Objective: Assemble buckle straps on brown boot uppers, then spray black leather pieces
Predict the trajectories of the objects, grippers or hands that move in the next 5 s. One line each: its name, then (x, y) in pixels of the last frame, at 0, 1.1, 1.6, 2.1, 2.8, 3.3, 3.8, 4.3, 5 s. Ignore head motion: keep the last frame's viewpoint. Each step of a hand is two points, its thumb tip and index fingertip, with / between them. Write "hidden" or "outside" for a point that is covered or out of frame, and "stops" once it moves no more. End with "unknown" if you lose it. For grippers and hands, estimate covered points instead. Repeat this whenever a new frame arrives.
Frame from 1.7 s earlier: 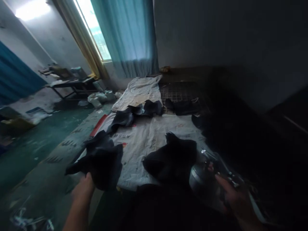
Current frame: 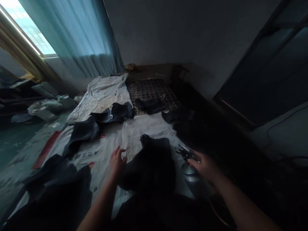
metal spray gun: (190, 166) (154, 197) (174, 172) (190, 177) (173, 173) (170, 169) (173, 161) (199, 189) (174, 201)
black leather piece: (152, 165) (152, 165) (147, 167) (152, 160) (109, 146) (71, 133) (87, 154) stops
left hand: (122, 156)/(124, 151) (77, 226)/(76, 219) (160, 198)/(161, 193) (163, 185)/(164, 184) unknown
right hand: (188, 159)/(184, 155) (156, 199)/(147, 187) (172, 164)/(168, 159) (193, 169)/(187, 161) (174, 170)/(169, 160) (169, 164)/(165, 161) (170, 153)/(167, 149) (198, 183)/(191, 175) (178, 206)/(168, 195)

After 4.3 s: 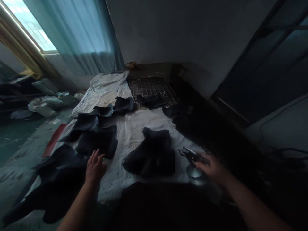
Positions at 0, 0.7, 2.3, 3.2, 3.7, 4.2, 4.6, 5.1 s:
metal spray gun: (195, 167) (174, 175) (174, 156) (166, 144) (168, 140) (191, 164) (185, 174) (159, 169)
black leather piece: (152, 154) (152, 154) hidden (119, 114) (120, 120) stops
left hand: (102, 163)/(104, 155) (90, 185)/(92, 177) unknown
right hand: (194, 162)/(188, 157) (177, 178)/(168, 172) (180, 156)/(176, 149) (165, 141)/(161, 138) (166, 135)/(163, 135) (191, 162)/(185, 158) (185, 175)/(176, 168) (158, 170)/(150, 164)

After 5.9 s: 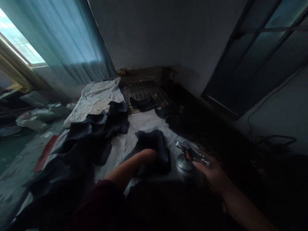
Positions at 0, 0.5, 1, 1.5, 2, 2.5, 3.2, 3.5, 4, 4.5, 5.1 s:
metal spray gun: (187, 164) (161, 152) (165, 151) (159, 142) (181, 146) (184, 170) (156, 163) (180, 158) (180, 157) (163, 155) (166, 153)
black leather piece: (152, 149) (144, 153) (83, 123) (88, 192) (91, 191) stops
black leather piece: hidden hidden (144, 157) (144, 157) (144, 157) (144, 157) (144, 157) (147, 154) (147, 151) (102, 151) (33, 149)
left hand: (152, 161)/(155, 160) (140, 141)/(139, 140) (71, 133)/(76, 128) (91, 227)/(100, 210) (99, 212)/(109, 198) (97, 223)/(105, 207) (113, 212)/(118, 199) (157, 173)/(158, 172) (156, 160)/(157, 159) unknown
right hand: (192, 160)/(188, 153) (165, 151)/(160, 147) (164, 145)/(161, 143) (154, 135)/(153, 137) (176, 139)/(173, 139) (186, 171)/(182, 171) (155, 164)/(147, 161) (182, 155)/(176, 149) (186, 156)/(181, 149) (163, 151)/(161, 147) (166, 147)/(163, 143)

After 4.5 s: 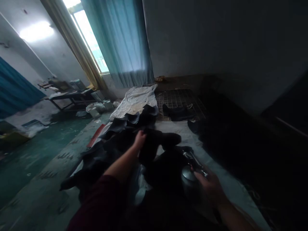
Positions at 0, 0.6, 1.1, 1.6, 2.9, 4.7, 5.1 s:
metal spray gun: (192, 175) (195, 173) (188, 160) hidden (182, 179) (199, 183) (188, 181)
black leather piece: (135, 146) (94, 128) (114, 130) (115, 135) stops
black leather piece: (166, 170) (166, 170) (166, 170) (166, 170) (166, 170) (61, 122) (85, 158)
right hand: (193, 170)/(190, 164) (197, 167)/(194, 161) (187, 154)/(183, 152) unknown

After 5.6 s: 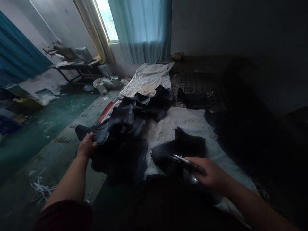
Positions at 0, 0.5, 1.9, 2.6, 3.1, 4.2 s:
metal spray gun: (190, 171) (232, 201) (222, 161) (236, 177) (260, 201) (209, 162)
black leather piece: (178, 149) (178, 149) (180, 146) (187, 148) (186, 146) hidden
left hand: (93, 142)/(95, 135) (100, 143)/(100, 134) (189, 173)/(188, 173) (189, 157)/(188, 157) (185, 169)/(187, 169) unknown
right hand: (192, 172)/(181, 163) (239, 206)/(221, 189) (228, 154)/(219, 145) (249, 183)/(244, 168) (278, 213)/(269, 197) (216, 161)/(212, 155)

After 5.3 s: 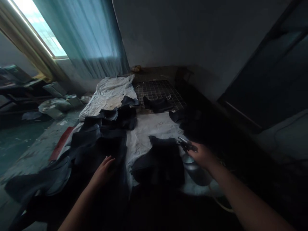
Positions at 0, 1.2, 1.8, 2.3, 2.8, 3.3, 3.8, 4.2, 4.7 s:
metal spray gun: hidden (170, 186) (227, 192) (204, 172) (193, 162) outside (255, 205) (201, 167) (188, 167)
black leather piece: (158, 163) (158, 163) (165, 160) (167, 161) (127, 115) (218, 132) (214, 167) hidden hidden
left hand: (115, 169)/(115, 160) (112, 196)/(113, 185) (171, 179)/(174, 176) (158, 146)/(158, 149) (123, 107)/(121, 103) (219, 158)/(224, 156) (194, 198)/(203, 197) (155, 194)/(156, 192) (144, 194)/(146, 191)

